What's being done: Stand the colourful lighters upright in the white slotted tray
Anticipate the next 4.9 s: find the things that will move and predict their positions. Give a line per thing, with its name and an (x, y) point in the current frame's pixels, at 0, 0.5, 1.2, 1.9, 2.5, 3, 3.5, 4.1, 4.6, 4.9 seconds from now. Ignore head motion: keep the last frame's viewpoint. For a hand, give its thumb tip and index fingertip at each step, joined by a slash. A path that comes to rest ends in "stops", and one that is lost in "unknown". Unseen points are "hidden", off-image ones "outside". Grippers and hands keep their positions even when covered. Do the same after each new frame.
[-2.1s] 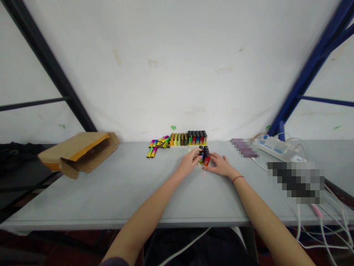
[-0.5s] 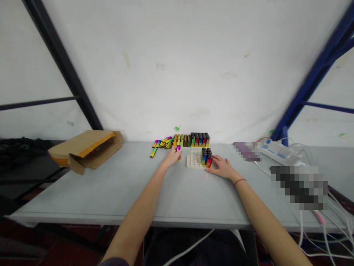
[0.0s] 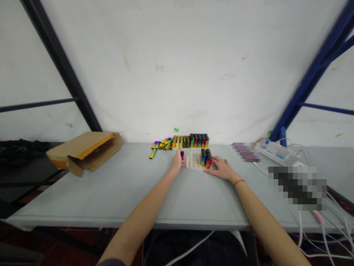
magenta and yellow lighter: (183, 155) (182, 155) (183, 152) (202, 161) stops
green and yellow lighter: (153, 154) (153, 154) (153, 154) (153, 154) (153, 154) (156, 153) (165, 152) (178, 150) (180, 153) (180, 154)
left hand: (180, 147)/(183, 157) (178, 150)/(182, 157) (187, 149)/(187, 154) (203, 162)/(203, 156) (196, 157)/(198, 151) (160, 150)/(156, 155) unknown

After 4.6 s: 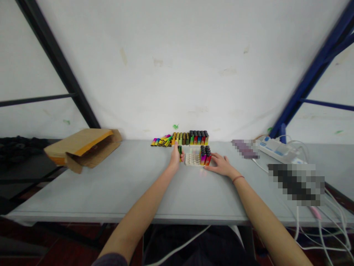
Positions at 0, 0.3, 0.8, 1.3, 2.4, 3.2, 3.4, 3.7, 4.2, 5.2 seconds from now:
green and yellow lighter: (180, 150) (180, 150) (180, 150) (182, 148) (198, 151) stops
blue and yellow lighter: (157, 142) (157, 142) (157, 142) (157, 142) (157, 142) (156, 142) (156, 146) (169, 153) (173, 154) (179, 153)
magenta and yellow lighter: (154, 142) (154, 142) (154, 142) (154, 142) (154, 142) (152, 142) (153, 146) (165, 152) (170, 151) (167, 154)
left hand: (177, 139)/(181, 152) (177, 143)/(180, 152) (178, 145)/(180, 153) (188, 147)/(188, 148) (193, 149)/(195, 145) (156, 150)/(159, 147) (157, 155)/(159, 152) (168, 160)/(169, 160) (171, 155)/(171, 154) (179, 144)/(181, 155)

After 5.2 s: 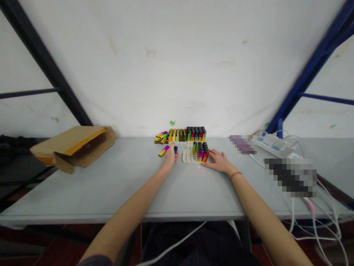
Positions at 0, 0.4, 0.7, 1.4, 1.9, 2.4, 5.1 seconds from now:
blue and yellow lighter: (176, 150) (173, 151) (173, 151) (184, 138) (193, 149) stops
magenta and yellow lighter: (164, 151) (164, 151) (164, 151) (164, 151) (164, 151) (164, 151) (177, 147)
left hand: (175, 141)/(177, 152) (171, 147)/(173, 154) (170, 146)/(173, 153) (189, 139)/(188, 136) (194, 149)/(194, 145) (181, 146)/(182, 142) (179, 142)/(181, 146)

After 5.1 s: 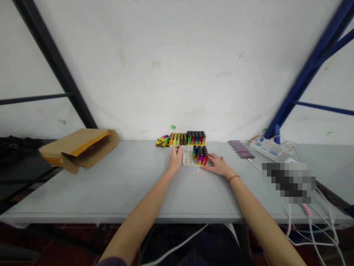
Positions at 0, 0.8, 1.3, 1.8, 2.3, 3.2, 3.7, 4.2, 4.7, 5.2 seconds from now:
magenta and yellow lighter: (178, 150) (193, 154) stops
magenta and yellow lighter: hidden hidden hidden hidden hidden (153, 141) (151, 146) (151, 152) (157, 158) (174, 151)
green and yellow lighter: hidden hidden hidden hidden (167, 144) (169, 152) stops
green and yellow lighter: hidden hidden hidden hidden (165, 145) (165, 152) stops
red and yellow lighter: hidden hidden hidden hidden hidden hidden (148, 143) (147, 150) (155, 153) (154, 154)
yellow gradient lighter: hidden hidden hidden hidden (150, 143) hidden hidden (144, 149) (147, 151) (151, 153)
left hand: (180, 145)/(182, 149) (193, 154)/(194, 149) (168, 142)/(169, 135) (166, 143)/(164, 139) (165, 149)/(163, 143) (156, 145)/(154, 142) (154, 147)/(151, 145) (154, 155)/(154, 152) (157, 160)/(156, 157) (177, 151)/(175, 153)

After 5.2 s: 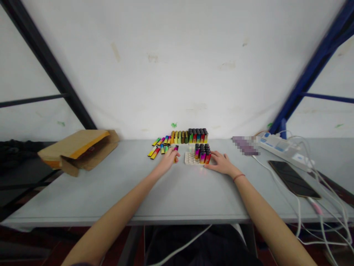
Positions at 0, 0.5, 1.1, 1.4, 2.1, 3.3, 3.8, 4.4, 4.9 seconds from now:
magenta and yellow lighter: (175, 149) (178, 153) (177, 154) (176, 153) (197, 155) stops
green and yellow lighter: (171, 151) (171, 151) (171, 151) (171, 151) (171, 151) (180, 148) (178, 152) (177, 153) (179, 144)
left hand: (178, 149)/(176, 152) (176, 143)/(179, 154) (174, 147)/(177, 156) (174, 146)/(178, 154) (197, 153)/(199, 150) (182, 151)/(183, 150) (175, 145)/(178, 154) (173, 147)/(177, 154) (181, 141)/(183, 144)

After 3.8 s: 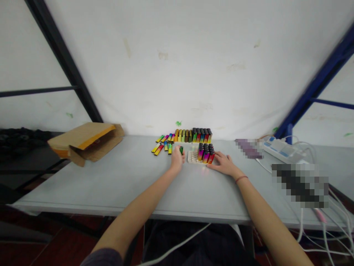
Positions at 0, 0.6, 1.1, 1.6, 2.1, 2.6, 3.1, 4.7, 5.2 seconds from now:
green and yellow lighter: (181, 150) (180, 151) (183, 142) (195, 151) (200, 156) stops
green and yellow lighter: (170, 149) (170, 149) (170, 149) (170, 149) (170, 149) (170, 149) hidden (182, 148) (183, 148)
left hand: (179, 143)/(181, 152) (177, 145)/(180, 152) (185, 139)/(187, 143) (197, 148)/(196, 146) (202, 156)/(200, 151) (202, 155)/(202, 153) (177, 150)/(174, 150) (179, 142)/(182, 149) (180, 142)/(183, 150)

